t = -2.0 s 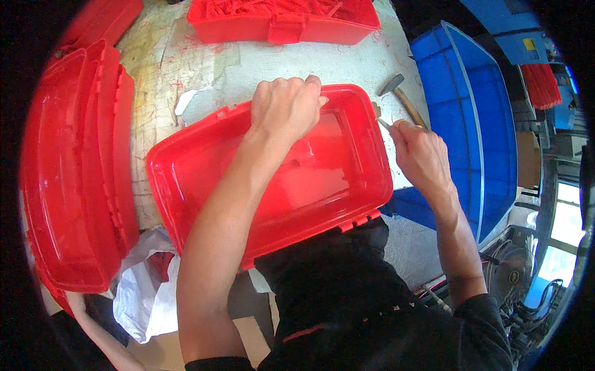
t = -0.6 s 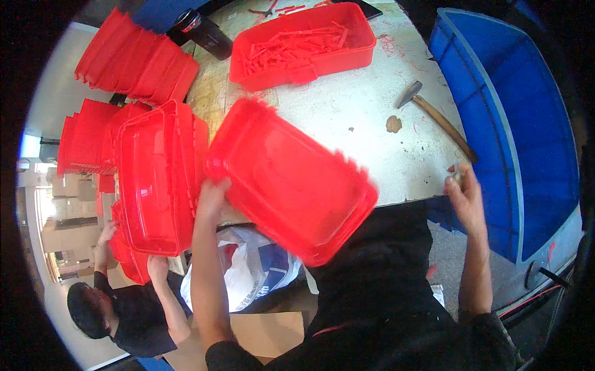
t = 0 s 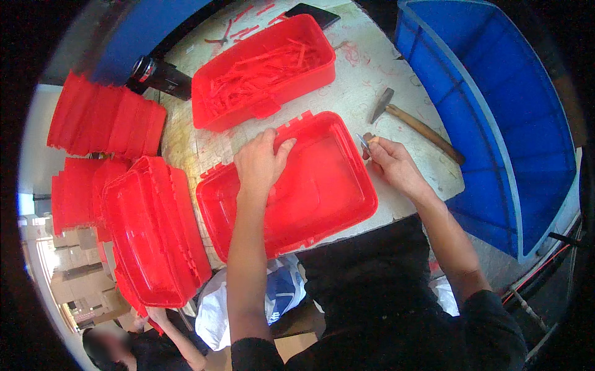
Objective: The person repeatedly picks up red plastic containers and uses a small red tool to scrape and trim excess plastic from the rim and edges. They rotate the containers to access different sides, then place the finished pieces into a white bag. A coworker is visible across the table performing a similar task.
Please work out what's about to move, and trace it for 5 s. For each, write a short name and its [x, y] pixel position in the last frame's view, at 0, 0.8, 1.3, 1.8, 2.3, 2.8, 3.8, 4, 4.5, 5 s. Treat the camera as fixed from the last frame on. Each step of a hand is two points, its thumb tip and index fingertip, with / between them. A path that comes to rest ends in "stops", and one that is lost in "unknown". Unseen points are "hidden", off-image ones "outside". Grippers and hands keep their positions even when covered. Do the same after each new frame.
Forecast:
red plastic toolbox lid: [290, 187] [294, 195] [299, 189] [310, 187] [309, 184] [300, 179] [276, 150] [290, 166] stops
small yellow-handled trimming knife: [365, 147] [373, 176] [371, 159] [364, 150] [389, 201] [382, 194] [421, 147] stops
left hand: [292, 142]/[272, 139] [296, 141]/[274, 139] [299, 140]/[278, 141] [301, 135]/[287, 135] [300, 136]/[284, 135] [296, 137]/[280, 136] [312, 205]/[291, 174] [284, 288]/[284, 281] [289, 268]/[288, 269] [260, 286]/[258, 286]
right hand: [370, 143]/[366, 159] [379, 176]/[376, 190] [389, 163]/[391, 163] [387, 143]/[390, 146] [405, 200]/[411, 201] [380, 202]/[381, 191] [435, 124]/[435, 109] [457, 127]/[456, 113] [461, 203]/[461, 190] [379, 263]/[369, 257]

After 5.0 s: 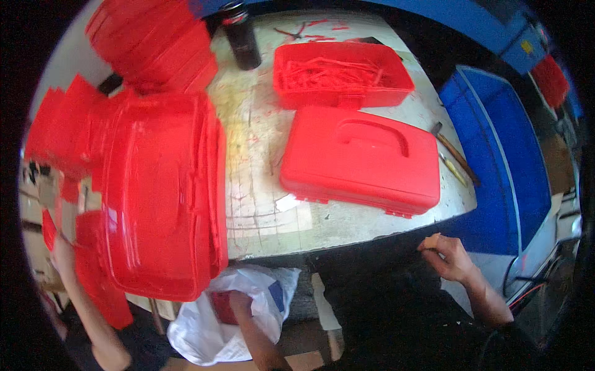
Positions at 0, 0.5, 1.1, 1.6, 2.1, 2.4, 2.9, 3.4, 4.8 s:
red plastic toolbox lid: [361, 158] [361, 158] [362, 172] [368, 210] [364, 215] [361, 213] [363, 217] [370, 218] [377, 216]
red plastic carry handle: hidden [369, 264] [360, 143] [359, 200] [390, 191] [391, 194] [374, 198] [403, 194] [382, 200]
left hand: [245, 298]/[241, 298] [322, 257]/[320, 241] [311, 116]/[292, 121] [341, 129]/[326, 126] [350, 134]/[332, 139] [355, 134]/[336, 138] [354, 136]/[338, 139] [358, 140]/[340, 142] [254, 216]/[255, 220]
right hand: [426, 255]/[420, 249] [390, 250]/[373, 234] [369, 145]/[367, 140] [366, 209]/[367, 197] [392, 188]/[389, 190] [391, 190]/[388, 194] [376, 204]/[373, 198] [398, 192]/[394, 192] [445, 220]/[455, 190]

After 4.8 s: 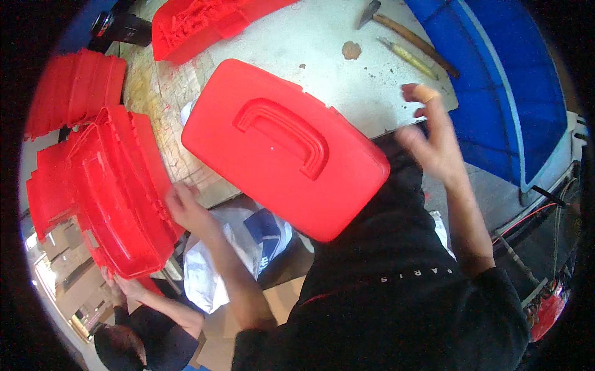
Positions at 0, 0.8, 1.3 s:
red plastic toolbox lid: [284, 148] [275, 146] [111, 147]
left hand: [182, 182]/[188, 182] [240, 192]/[255, 175] [198, 244]/[188, 245]
right hand: [389, 136]/[402, 91] [369, 119]/[359, 111] [412, 68]/[410, 50]

